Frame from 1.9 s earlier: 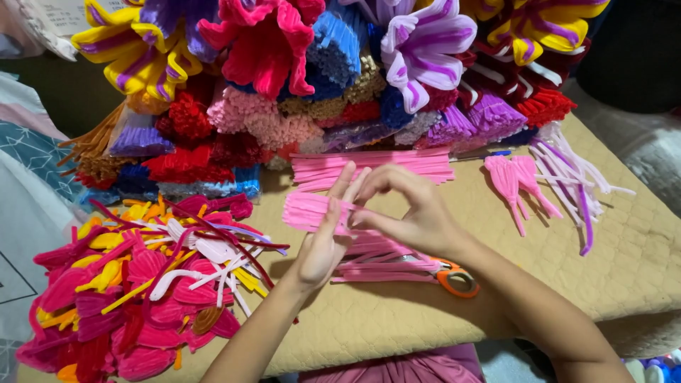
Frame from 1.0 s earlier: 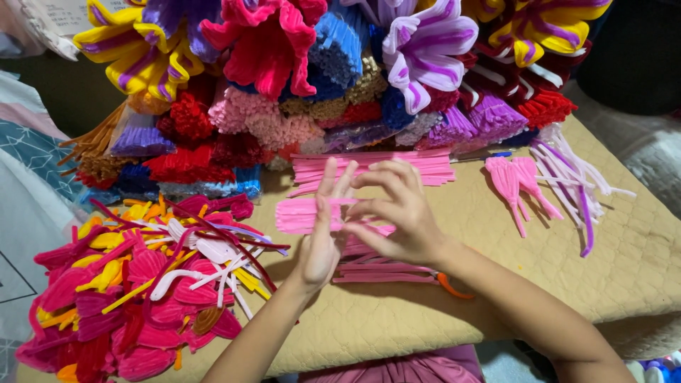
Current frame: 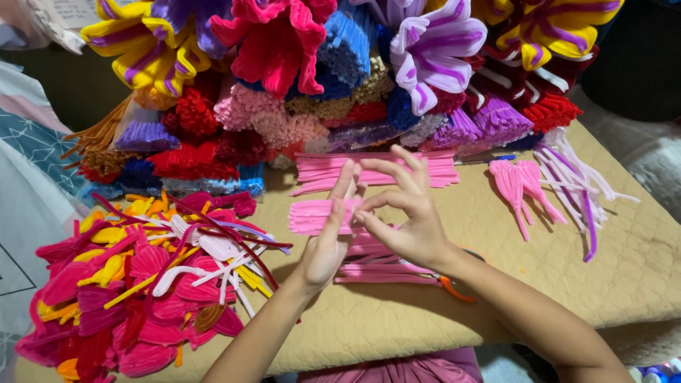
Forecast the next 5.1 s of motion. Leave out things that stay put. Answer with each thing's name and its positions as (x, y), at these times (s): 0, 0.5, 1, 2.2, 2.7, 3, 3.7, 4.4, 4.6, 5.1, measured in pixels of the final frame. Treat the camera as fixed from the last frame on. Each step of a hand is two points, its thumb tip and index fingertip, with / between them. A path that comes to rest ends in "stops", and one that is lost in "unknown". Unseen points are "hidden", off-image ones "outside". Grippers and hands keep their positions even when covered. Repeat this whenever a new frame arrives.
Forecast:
pink pipe-cleaner petal: (325, 217) (324, 216) (322, 215) (349, 220) (350, 265) (350, 266) (376, 282) (381, 238) stops
left hand: (338, 198)/(349, 160) (336, 197)/(347, 162) (331, 195)/(342, 160) (293, 193)/(354, 196) (360, 263)/(366, 264) (358, 264)/(359, 270) (376, 295)/(366, 296) (373, 238)/(376, 236) (360, 237)/(359, 237) (365, 240)/(358, 246)
right hand: (358, 215)/(358, 212) (362, 212)/(347, 202) (345, 225)/(341, 196) (378, 218)/(375, 219) (378, 251)/(376, 251) (375, 256)/(375, 255) (401, 251)/(405, 248) (381, 234)/(381, 235) (393, 244)/(389, 246) (396, 243)/(389, 247)

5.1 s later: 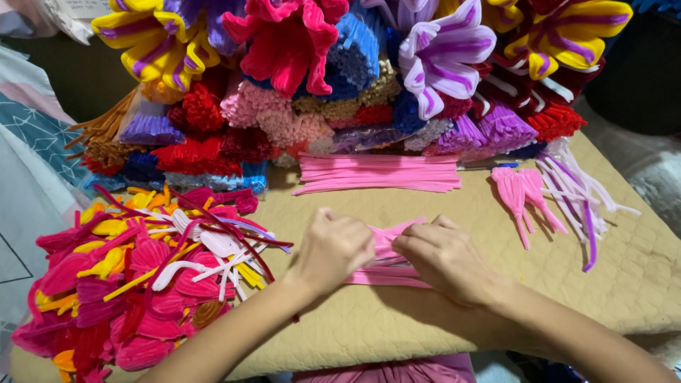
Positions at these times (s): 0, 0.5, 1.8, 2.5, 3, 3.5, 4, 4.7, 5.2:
pink pipe-cleaner petal: (382, 238) (371, 238) (365, 243) (395, 187) (519, 191) stops
long pink pipe cleaner: hidden hidden hidden hidden hidden hidden hidden (342, 99) (383, 141)
left hand: (370, 241)/(362, 246) (377, 239)/(375, 242) (377, 252)/(374, 257) (358, 183)/(343, 141) (356, 197)/(354, 174) (319, 175)/(342, 182) (330, 183)/(327, 157) (325, 177)/(332, 181) (355, 201)/(354, 210)
right hand: (402, 245)/(394, 249) (389, 244)/(387, 240) (385, 247)/(387, 246) (398, 217)/(400, 212) (542, 190)/(557, 188) (442, 176)/(435, 162) (400, 177)/(401, 171) (391, 225)/(397, 220) (390, 227)/(396, 229)

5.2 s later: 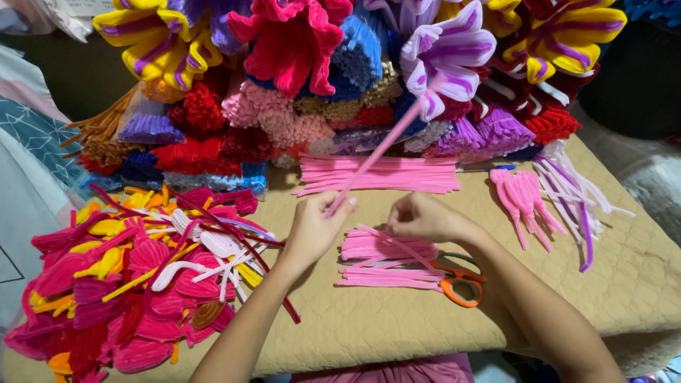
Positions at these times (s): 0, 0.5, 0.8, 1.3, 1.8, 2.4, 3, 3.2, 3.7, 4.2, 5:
long pink pipe cleaner: (383, 147) (415, 189) (391, 165) (281, 95) (245, 90) (342, 125) (408, 188) (404, 218) (387, 226) (383, 228) (377, 221)
short pink pipe cleaner: (399, 245) (375, 213) (359, 208) (339, 196) (338, 196) (361, 228) (581, 101) (451, 202) (382, 229) (376, 229) (370, 226)
left hand: (355, 206)/(354, 215) (361, 215)/(364, 221) (360, 210)/(358, 205) (314, 174)/(315, 175) (310, 166)/(311, 166) (351, 197)/(350, 197) (351, 214)/(354, 217) (367, 232)/(365, 244) (376, 245)/(378, 242) (372, 240)/(375, 238) (371, 229)/(368, 231)
right hand: (389, 232)/(395, 234) (377, 224)/(373, 221) (366, 222)/(362, 216) (368, 223)/(362, 222) (368, 221)/(361, 219) (356, 231)/(347, 225) (574, 105)/(568, 99) (459, 204)/(450, 195) (385, 232)/(381, 232) (379, 231)/(371, 228) (376, 219)/(376, 220)

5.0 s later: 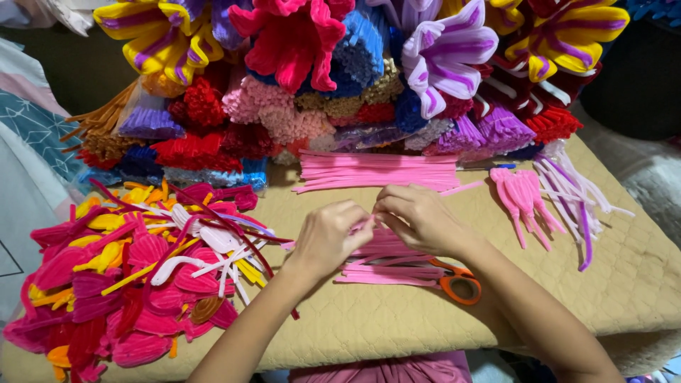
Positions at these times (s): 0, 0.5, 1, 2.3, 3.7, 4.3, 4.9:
long pink pipe cleaner: (379, 217) (370, 214) (377, 218) (387, 196) (345, 181) (383, 205) (381, 209)
short pink pipe cleaner: (372, 221) (379, 231) (379, 207) (383, 215) (353, 201) (382, 223) (385, 228)
short pink pipe cleaner: hidden hidden hidden hidden (404, 230) (393, 201) (390, 199)
left hand: (372, 225)/(369, 226) (367, 222)/(371, 222) (377, 222)/(377, 226) (377, 213)/(380, 205) (354, 196)/(356, 190) (393, 224)/(393, 216) (397, 224)/(395, 218)
right hand: (378, 215)/(377, 216) (381, 220)/(370, 213) (382, 213)/(377, 217) (391, 200)/(389, 202) (401, 232)/(382, 204) (391, 201)/(392, 200) (388, 199)/(386, 197)

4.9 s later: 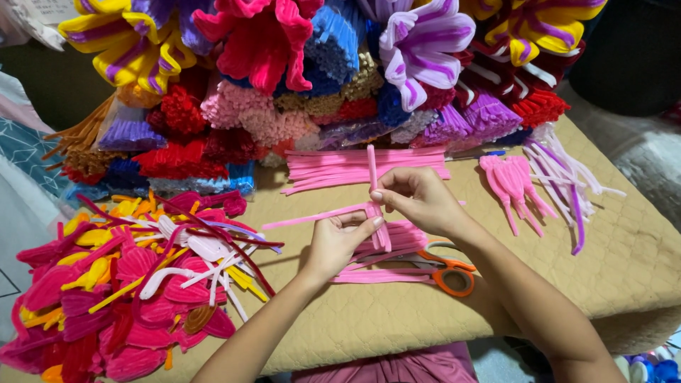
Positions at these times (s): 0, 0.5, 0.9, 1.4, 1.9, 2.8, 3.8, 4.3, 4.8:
long pink pipe cleaner: (368, 206) (369, 203) (364, 203) (361, 202) (358, 203) (360, 206) (367, 213) (369, 214) (325, 178)
short pink pipe cleaner: (373, 226) (377, 224) (368, 227) (362, 224) (358, 224) (359, 228) (364, 233) (369, 235) (329, 200)
short pink pipe cleaner: (376, 196) (378, 194) (371, 193) (364, 192) (367, 215) (372, 199) (371, 231) (378, 232) (338, 197)
left hand: (385, 220)/(383, 214) (387, 220)/(387, 212) (378, 220)/(378, 217) (372, 220)/(371, 217) (366, 225)/(368, 220) (370, 225)/(369, 218) (369, 233)/(370, 230) (382, 236)/(384, 229) (341, 194)/(339, 183)
right hand: (374, 196)/(372, 194) (376, 192)/(373, 189) (370, 198)/(372, 186) (371, 203)/(365, 194) (375, 209)/(363, 200) (375, 199)/(379, 195) (372, 217)/(377, 218) (379, 218)/(383, 216) (392, 275)/(392, 272)

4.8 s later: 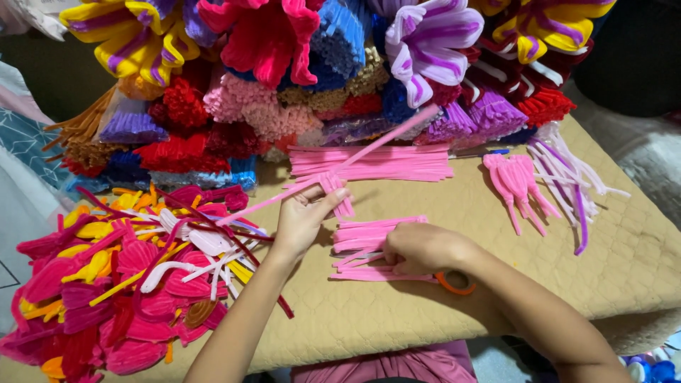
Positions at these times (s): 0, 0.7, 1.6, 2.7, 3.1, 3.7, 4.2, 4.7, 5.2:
long pink pipe cleaner: (330, 173) (334, 167) (279, 153) (353, 196) (363, 201) (367, 200) (369, 196) (371, 199) (371, 206)
short pink pipe cleaner: (334, 196) (338, 190) (292, 175) (354, 218) (364, 224) (368, 221) (371, 217) (377, 218) (374, 228)
short pink pipe cleaner: (343, 193) (347, 185) (299, 168) (363, 216) (372, 222) (376, 219) (379, 216) (385, 216) (382, 226)
short pink pipe cleaner: hidden (382, 204) (339, 192) (383, 201) (380, 195) (380, 191) (384, 190) (386, 189) (385, 195)
left hand: (346, 190)/(344, 179) (346, 187)/(342, 177) (300, 168)/(300, 161) (369, 223)/(370, 212) (382, 223)/(381, 211) (384, 224)/(382, 214) (380, 218)/(384, 218) (383, 221)/(390, 222) (391, 231)/(391, 224)
right hand: (395, 272)/(395, 270) (380, 204)/(376, 212) (365, 212)/(356, 212) (379, 211)/(380, 204) (379, 196)/(380, 192) (378, 193)/(377, 188) (381, 191)/(379, 184) (382, 190)/(380, 184) (383, 198)/(381, 192)

